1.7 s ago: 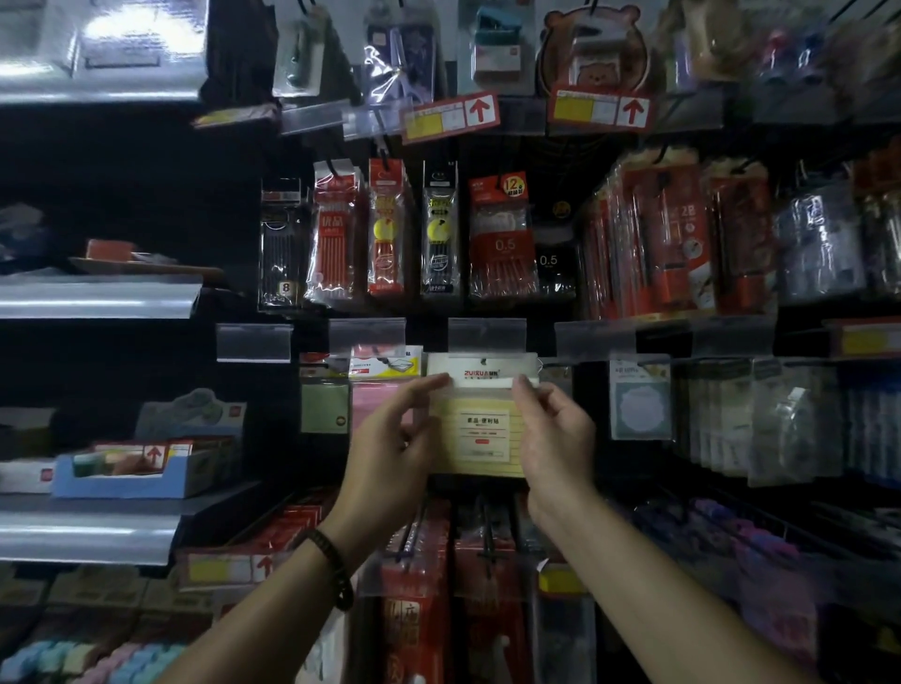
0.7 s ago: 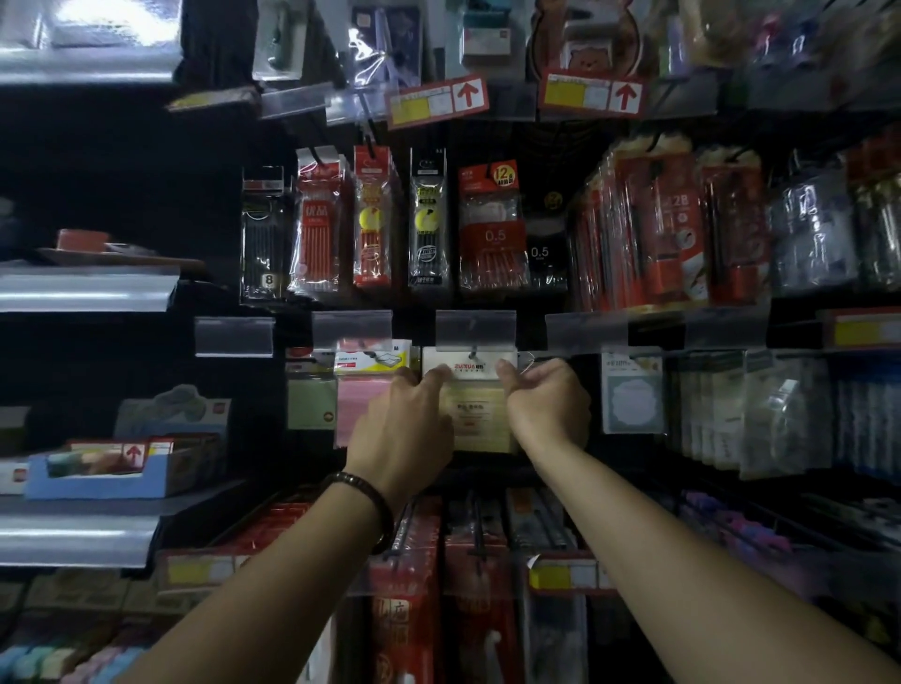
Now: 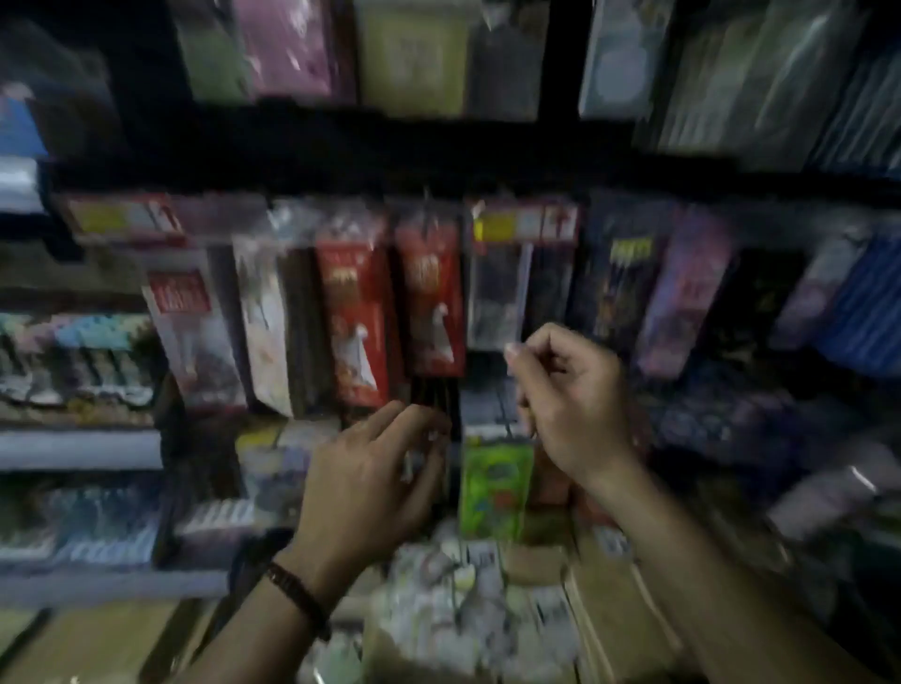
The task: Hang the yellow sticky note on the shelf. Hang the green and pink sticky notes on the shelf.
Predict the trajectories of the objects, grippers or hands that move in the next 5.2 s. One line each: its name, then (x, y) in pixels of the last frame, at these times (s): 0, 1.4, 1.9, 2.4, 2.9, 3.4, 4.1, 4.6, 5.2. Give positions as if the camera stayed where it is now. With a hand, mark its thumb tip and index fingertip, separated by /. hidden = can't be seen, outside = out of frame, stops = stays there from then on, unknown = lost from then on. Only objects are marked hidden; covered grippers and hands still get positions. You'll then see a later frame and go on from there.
green sticky note pack: hidden hidden (461, 595) (438, 595) (429, 621) (452, 598) (440, 468) (375, 336) (160, 90)
pink sticky note pack: hidden (480, 593) (377, 606) (385, 594) (412, 583) (405, 553) (352, 460) (245, 322) (54, 171)
left hand: (442, 440)/(443, 428) (466, 638)/(456, 642) (385, 631)/(385, 626) (387, 612)/(389, 608) (428, 616)/(441, 601) (434, 601)/(434, 573) (380, 452)/(405, 476) (277, 347)/(222, 237) (71, 137)/(95, 8)
right hand: (512, 341)/(527, 385) (463, 628)/(489, 609) (438, 617)/(446, 636) (449, 595)/(459, 610) (449, 613)/(429, 585) (441, 555)/(454, 570) (451, 454)/(461, 444) (397, 330)/(399, 293) (186, 89)/(156, 13)

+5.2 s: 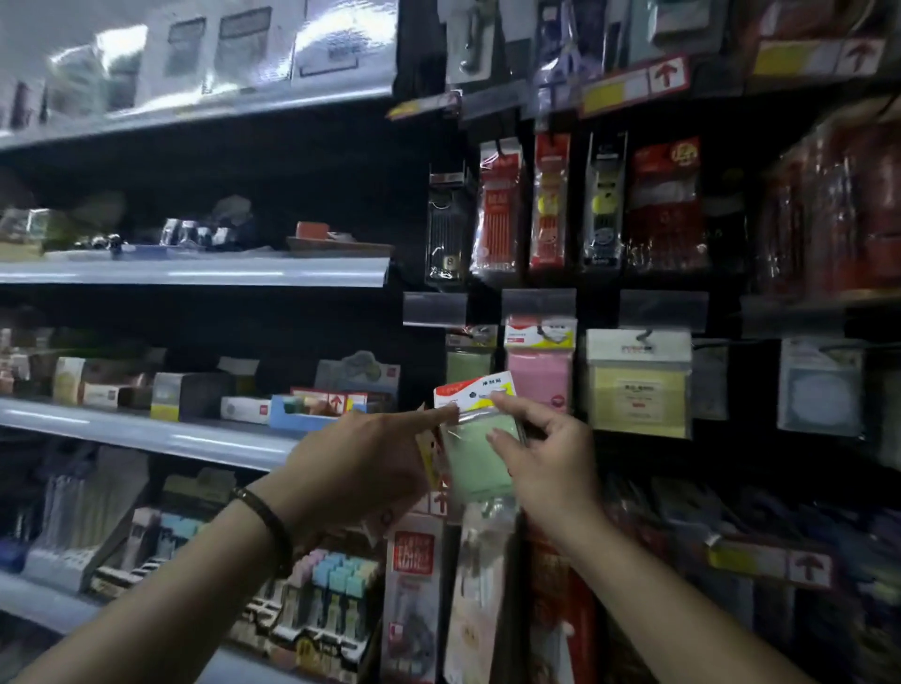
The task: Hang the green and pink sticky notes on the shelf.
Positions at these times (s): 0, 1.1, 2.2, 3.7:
green sticky note pack: (479, 434) (437, 368) (448, 356) (448, 356)
pink sticky note pack: (411, 487) (389, 432) (516, 395) (539, 368)
left hand: (422, 462)/(461, 397) (406, 406)/(422, 338) (504, 416)/(506, 364) (539, 401)/(518, 339)
right hand: (489, 430)/(490, 395) (450, 359)/(462, 339) (537, 393)/(535, 364) (546, 382)/(555, 328)

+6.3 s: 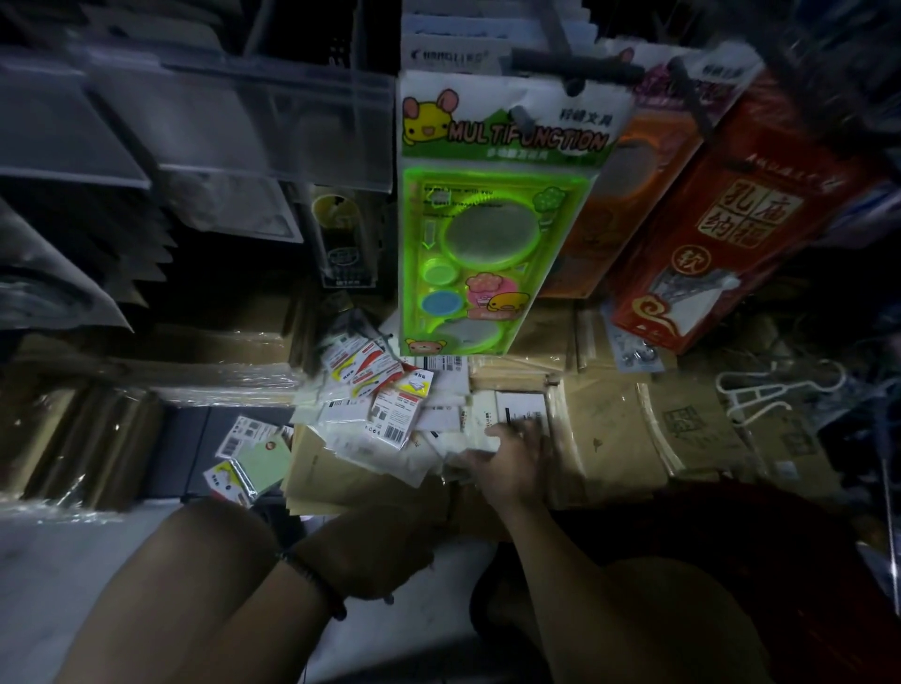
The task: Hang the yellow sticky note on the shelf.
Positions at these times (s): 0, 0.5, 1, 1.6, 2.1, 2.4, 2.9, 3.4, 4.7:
yellow sticky note pack: (510, 415) (501, 421) (505, 433) (519, 460) (418, 526) hidden hidden hidden hidden
right hand: (461, 449)/(487, 434) (459, 430)/(533, 424) (485, 444)/(506, 441) (545, 481)/(552, 468) (479, 613)/(495, 555) unknown

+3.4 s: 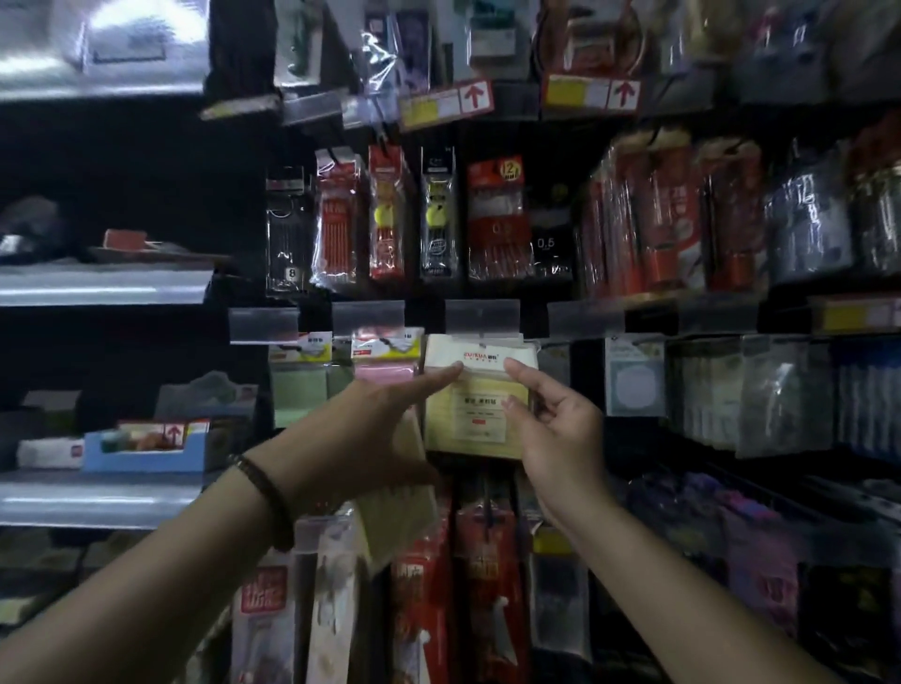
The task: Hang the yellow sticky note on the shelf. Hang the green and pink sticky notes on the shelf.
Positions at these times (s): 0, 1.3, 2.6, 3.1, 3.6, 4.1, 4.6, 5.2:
yellow sticky note pack: (479, 398) (479, 375) (482, 363) hidden hidden hidden hidden hidden
yellow sticky note pack: (394, 508) (415, 466) (448, 435) (482, 377) (477, 375) (478, 382) (477, 396) (477, 396)
left hand: (435, 471)/(467, 353) (449, 443)/(466, 322) (413, 432)/(428, 385) (443, 406)/(447, 340) (459, 409)/(444, 336) (466, 422)/(453, 350) (459, 571)/(458, 532) outside
right hand: (508, 400)/(506, 363) (509, 373)/(506, 337) (499, 436)/(505, 396) (523, 379)/(525, 346) (520, 372)/(518, 343) (490, 400)/(511, 354) (537, 541)/(532, 537) outside

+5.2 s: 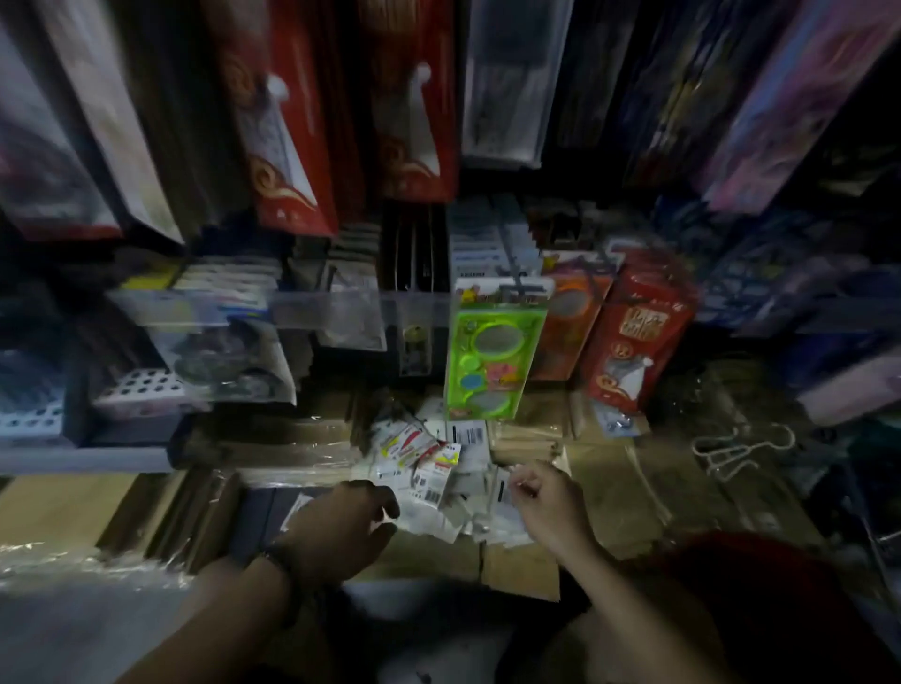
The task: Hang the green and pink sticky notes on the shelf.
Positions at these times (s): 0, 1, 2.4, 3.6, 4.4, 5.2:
green sticky note pack: hidden (400, 436) (400, 490) outside hidden hidden
pink sticky note pack: hidden (421, 469) (344, 477) hidden hidden hidden
left hand: (397, 520)/(400, 509) (426, 529)/(413, 485) (354, 480)/(364, 472) unknown
right hand: (512, 485)/(506, 489) (421, 487)/(433, 494) (419, 450)/(412, 447) unknown

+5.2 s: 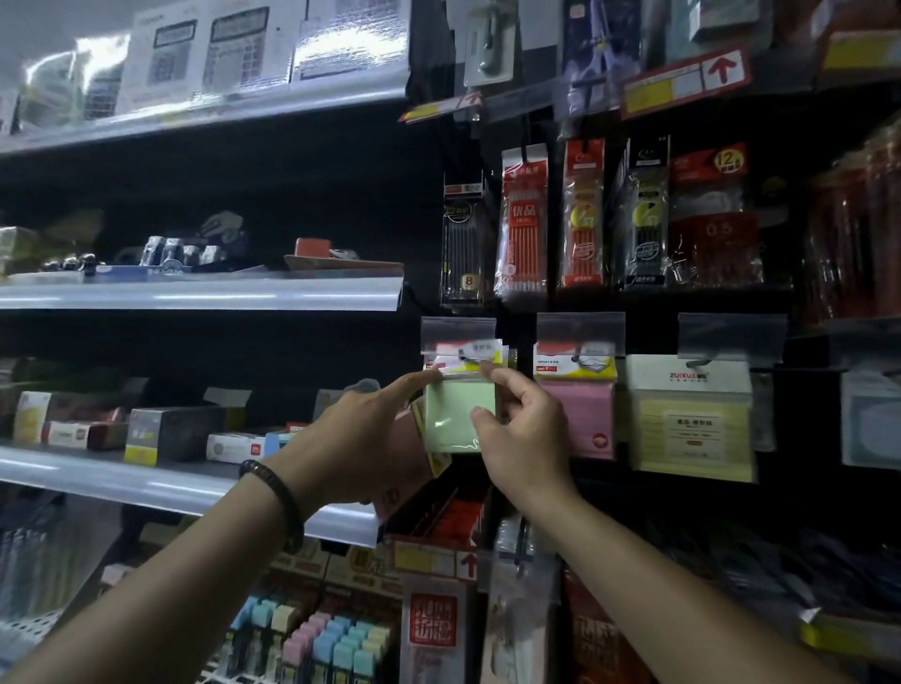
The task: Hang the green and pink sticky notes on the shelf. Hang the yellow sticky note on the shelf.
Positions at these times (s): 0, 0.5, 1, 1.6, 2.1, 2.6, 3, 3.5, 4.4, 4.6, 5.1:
green sticky note pack: (460, 399) (465, 391) (469, 382) (469, 382) (469, 382) (469, 382) (469, 382) hidden hidden hidden hidden
pink sticky note pack: (411, 463) (406, 469) (498, 461) (591, 394) (586, 404) (596, 405) (624, 447) hidden hidden hidden hidden
left hand: (443, 455)/(441, 366) (393, 465)/(415, 420) (488, 480)/(490, 426) (553, 439)/(556, 362) (571, 432)/(551, 359) (574, 477)/(555, 398) outside outside outside outside outside
right hand: (477, 408)/(484, 363) (470, 426)/(481, 380) (514, 459)/(518, 426) (604, 397)/(607, 357) (604, 395)/(596, 364) (613, 439)/(613, 401) outside outside outside outside outside

